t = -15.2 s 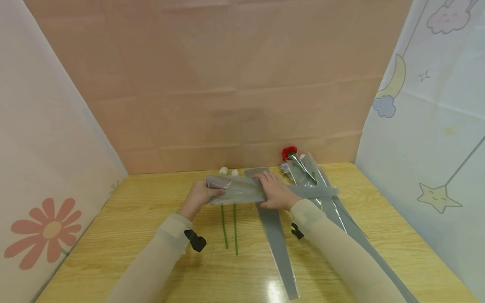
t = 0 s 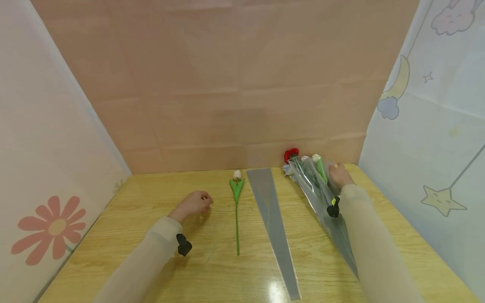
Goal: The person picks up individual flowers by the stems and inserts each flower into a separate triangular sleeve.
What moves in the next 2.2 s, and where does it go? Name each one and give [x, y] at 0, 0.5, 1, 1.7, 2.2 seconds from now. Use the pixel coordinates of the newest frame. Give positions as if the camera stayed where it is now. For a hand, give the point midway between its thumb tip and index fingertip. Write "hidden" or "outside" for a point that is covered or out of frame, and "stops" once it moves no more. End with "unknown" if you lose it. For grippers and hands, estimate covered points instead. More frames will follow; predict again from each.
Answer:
gray translucent triangular sleeve: [275, 227] [275, 227] [275, 227] [276, 228] [283, 195]
left hand: [214, 203] [213, 203] [216, 205] [217, 206] [229, 208]

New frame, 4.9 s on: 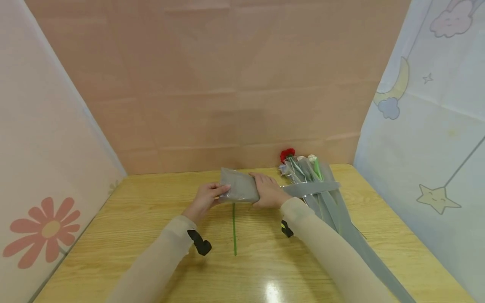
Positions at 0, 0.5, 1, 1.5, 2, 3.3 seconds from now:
left hand: [230, 190] [229, 178] [229, 179] [239, 187] [235, 191] [223, 179]

